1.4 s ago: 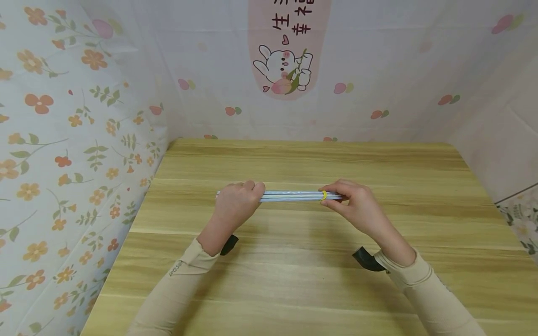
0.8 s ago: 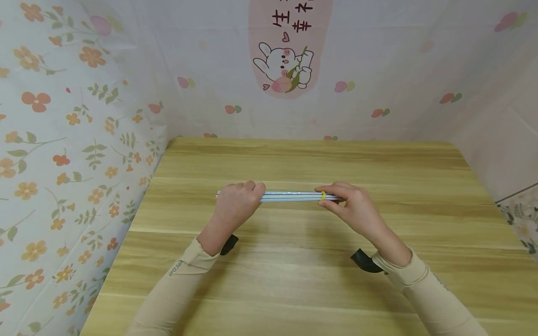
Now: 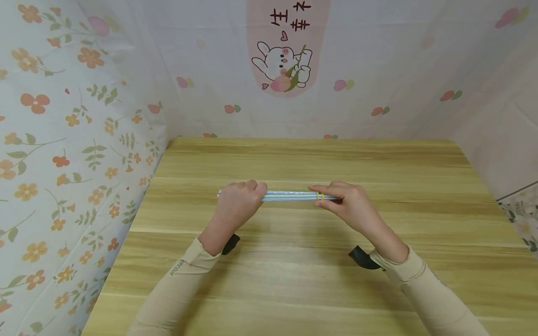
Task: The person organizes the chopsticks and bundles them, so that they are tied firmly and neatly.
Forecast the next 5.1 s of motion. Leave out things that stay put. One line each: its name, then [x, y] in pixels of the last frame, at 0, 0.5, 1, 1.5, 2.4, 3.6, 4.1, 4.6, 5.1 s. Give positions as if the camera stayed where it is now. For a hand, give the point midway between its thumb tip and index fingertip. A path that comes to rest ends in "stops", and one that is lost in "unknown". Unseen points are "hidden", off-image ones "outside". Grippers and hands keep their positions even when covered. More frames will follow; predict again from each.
right hand: [316, 198] [314, 198] [327, 199] [326, 204] [318, 201] [315, 201] [323, 205] [319, 206] [315, 204]

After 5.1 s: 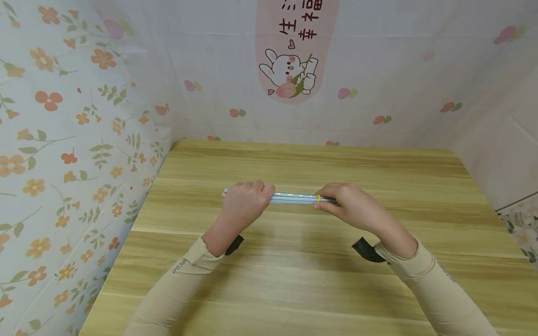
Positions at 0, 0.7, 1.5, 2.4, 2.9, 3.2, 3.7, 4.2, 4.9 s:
right hand: [319, 208] [308, 201] [320, 202] [319, 209] [313, 206] [308, 203] [302, 202] [310, 201] [319, 209]

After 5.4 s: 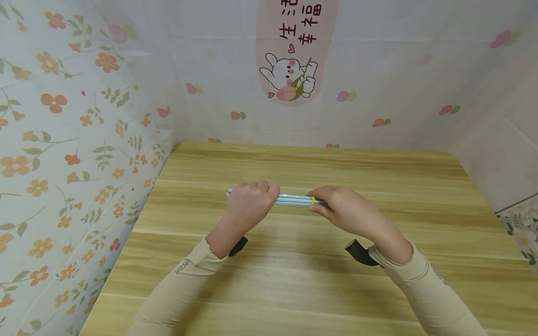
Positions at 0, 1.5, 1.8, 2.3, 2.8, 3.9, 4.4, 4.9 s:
yellow rubber band: [313, 201] [307, 201] [308, 201] [307, 200] [306, 200] [298, 197] [303, 197] [304, 198]

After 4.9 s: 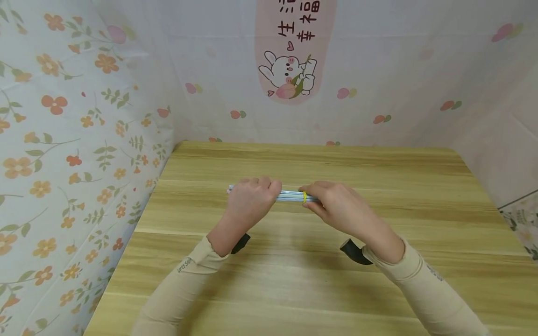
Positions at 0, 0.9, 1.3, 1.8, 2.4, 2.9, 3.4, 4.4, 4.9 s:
yellow rubber band: [304, 196] [300, 197] [299, 198] [299, 197] [296, 197] stops
right hand: [306, 201] [300, 200] [305, 204] [303, 203] [294, 198] [291, 198] [301, 204] [296, 202] [291, 199]

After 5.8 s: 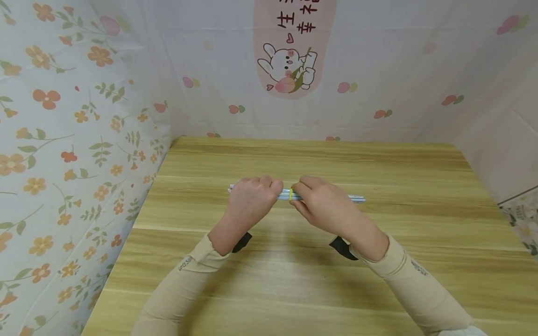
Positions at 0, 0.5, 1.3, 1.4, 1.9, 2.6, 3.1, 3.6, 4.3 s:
yellow rubber band: [291, 194] [291, 195] [288, 194] [287, 193] [284, 194] [283, 195] [285, 197] [289, 199] [291, 205]
left hand: [270, 189] [272, 188] [274, 188] [272, 187] [267, 189] [272, 195] [267, 202] [272, 204] [277, 208]
right hand: [297, 200] [292, 198] [292, 197] [296, 197] [314, 201] [312, 204] [313, 204] [315, 205] [313, 210]

